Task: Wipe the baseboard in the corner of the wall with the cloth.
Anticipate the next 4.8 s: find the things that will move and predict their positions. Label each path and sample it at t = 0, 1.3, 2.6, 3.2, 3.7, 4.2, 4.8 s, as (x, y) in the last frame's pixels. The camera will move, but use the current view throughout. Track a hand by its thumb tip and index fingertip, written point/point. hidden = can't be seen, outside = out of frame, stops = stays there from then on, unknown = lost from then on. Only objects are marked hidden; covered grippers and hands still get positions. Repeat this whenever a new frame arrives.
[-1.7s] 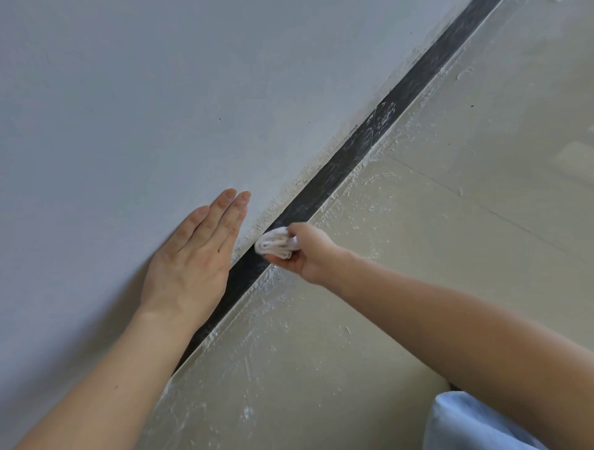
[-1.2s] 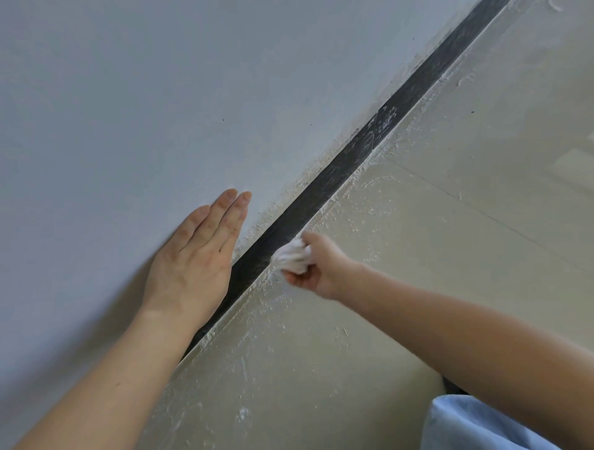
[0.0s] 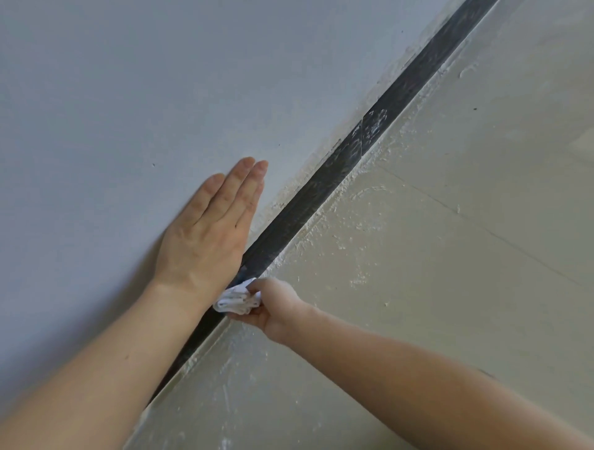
folded white cloth: (237, 300) (353, 201) (384, 144) (322, 205) (402, 145) (338, 168) (358, 154)
left hand: (235, 219)/(264, 170) (245, 219)/(266, 165) (257, 219)/(267, 162) (335, 112)/(372, 60) (328, 116)/(368, 57) (339, 107)/(372, 53) (341, 105)/(378, 53)
right hand: (240, 293)/(227, 292) (356, 189)/(354, 192) (395, 133)/(382, 138) (328, 198)/(325, 197) (411, 138)/(405, 139) (341, 163)/(329, 165) (369, 141)/(355, 148)

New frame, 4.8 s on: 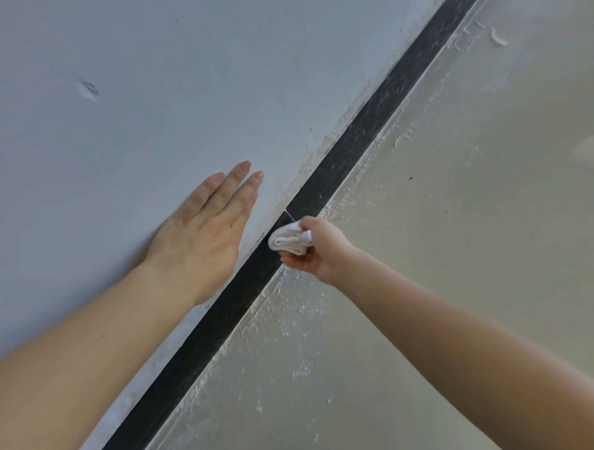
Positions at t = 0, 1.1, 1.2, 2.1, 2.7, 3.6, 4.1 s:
folded white cloth: (290, 239) (361, 168) (364, 141) (353, 190) (357, 149) (396, 120) (361, 126)
left hand: (235, 223)/(264, 173) (308, 128)/(324, 75) (310, 109)/(328, 51) (338, 89)/(356, 55) (313, 114)/(331, 77) (303, 126)/(329, 78) (305, 127)/(330, 78)
right hand: (297, 228)/(288, 231) (365, 160)/(363, 161) (370, 136)/(370, 133) (352, 187)/(354, 188) (361, 141)/(355, 146) (404, 112)/(404, 114) (365, 120)/(356, 122)

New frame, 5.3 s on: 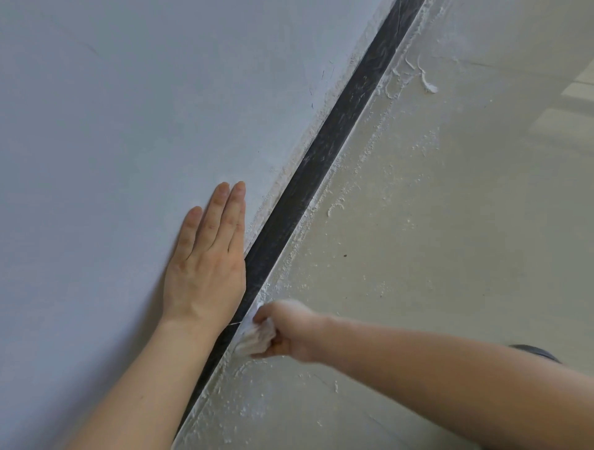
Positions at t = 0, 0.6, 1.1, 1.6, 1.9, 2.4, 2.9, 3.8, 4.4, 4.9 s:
folded white cloth: (256, 338) (327, 171) (311, 196) (357, 148) (311, 177) (357, 124) (333, 134) (371, 92) (342, 136) (364, 109)
left hand: (224, 243)/(236, 187) (230, 240)/(236, 185) (275, 167)/(288, 113) (272, 173)/(281, 118) (272, 173)/(282, 115) (262, 169)/(283, 115) (273, 163)/(292, 110) (322, 85)/(330, 32) (319, 88)/(330, 32) (322, 91)/(331, 34)
right hand: (255, 325)/(254, 323) (328, 161)/(332, 157) (316, 187)/(309, 188) (361, 136)/(358, 135) (314, 168)/(307, 166) (364, 114)/(350, 124) (334, 131)/(328, 129) (378, 73)/(374, 81) (347, 121)/(340, 128) (367, 93)/(362, 101)

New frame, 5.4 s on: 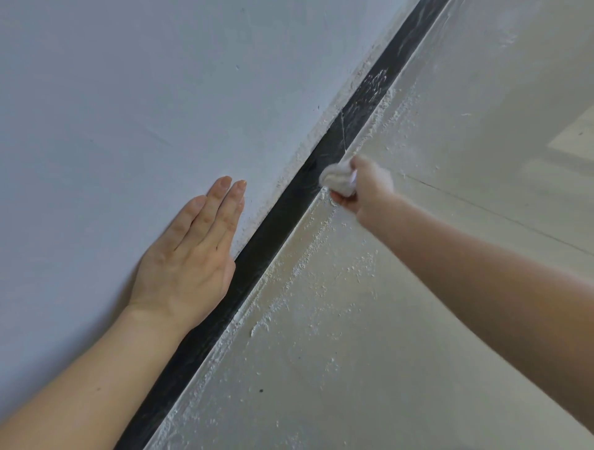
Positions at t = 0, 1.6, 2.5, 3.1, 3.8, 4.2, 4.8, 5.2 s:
folded white cloth: (338, 179) (361, 98) (362, 162) (378, 89) (376, 102) (363, 139) (403, 72) (336, 152)
left hand: (223, 238)/(234, 182) (310, 100)/(334, 40) (376, 22)/(386, 6) (358, 44)/(370, 24) (351, 46)/(360, 26) (354, 48)/(363, 24) (347, 57)/(365, 19) (356, 51)/(367, 21)
right hand: (346, 163)/(341, 166) (370, 95)/(372, 86) (360, 148)/(358, 157) (383, 82)/(376, 85) (384, 83)/(378, 91) (369, 124)/(360, 134) (414, 58)/(402, 68) (337, 140)/(325, 148)

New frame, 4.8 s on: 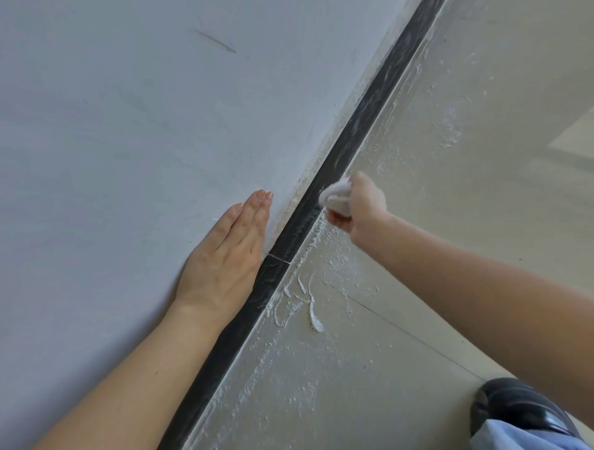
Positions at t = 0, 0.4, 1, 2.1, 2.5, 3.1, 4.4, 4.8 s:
folded white cloth: (336, 197) (266, 293) (304, 248) (331, 187) (352, 192) (348, 157) (365, 177) (364, 118)
left hand: (248, 246)/(268, 198) (251, 252)/(270, 201) (249, 249)/(267, 199) (297, 193)/(309, 154) (285, 193)/(295, 154) (295, 186)/(305, 145) (310, 168)/(319, 120) (313, 162)/(321, 120)
right hand: (345, 185)/(335, 191) (266, 283)/(257, 286) (309, 238)/(303, 239) (332, 170)/(329, 170) (356, 176)/(352, 181) (352, 145)/(345, 148) (369, 166)/(363, 171) (361, 111)/(353, 114)

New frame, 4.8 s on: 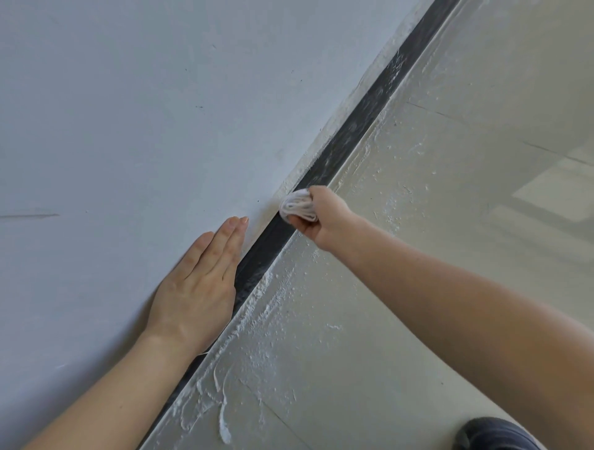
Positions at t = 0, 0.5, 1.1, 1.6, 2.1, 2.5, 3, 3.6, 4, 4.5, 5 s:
folded white cloth: (298, 206) (274, 289) (316, 210) (280, 233) (291, 237) (336, 168) (292, 242) (304, 206) (363, 133) (382, 96) (405, 72)
left hand: (222, 268)/(237, 221) (220, 269)/(234, 219) (219, 269)/(233, 220) (221, 267)/(238, 220) (288, 175)/(304, 127) (279, 167)/(291, 120) (281, 170)/(296, 120) (286, 166)/(298, 120) (293, 159)/(300, 113) (342, 72)/(344, 34) outside
right hand: (295, 199)/(288, 200) (274, 283)/(273, 280) (322, 205)/(320, 207) (283, 223)/(278, 220) (295, 230)/(296, 233) (346, 153)/(348, 154) (296, 231)/(298, 232) (310, 194)/(306, 198) (371, 126)/(365, 130) (388, 88)/(389, 88) (403, 62)/(403, 65)

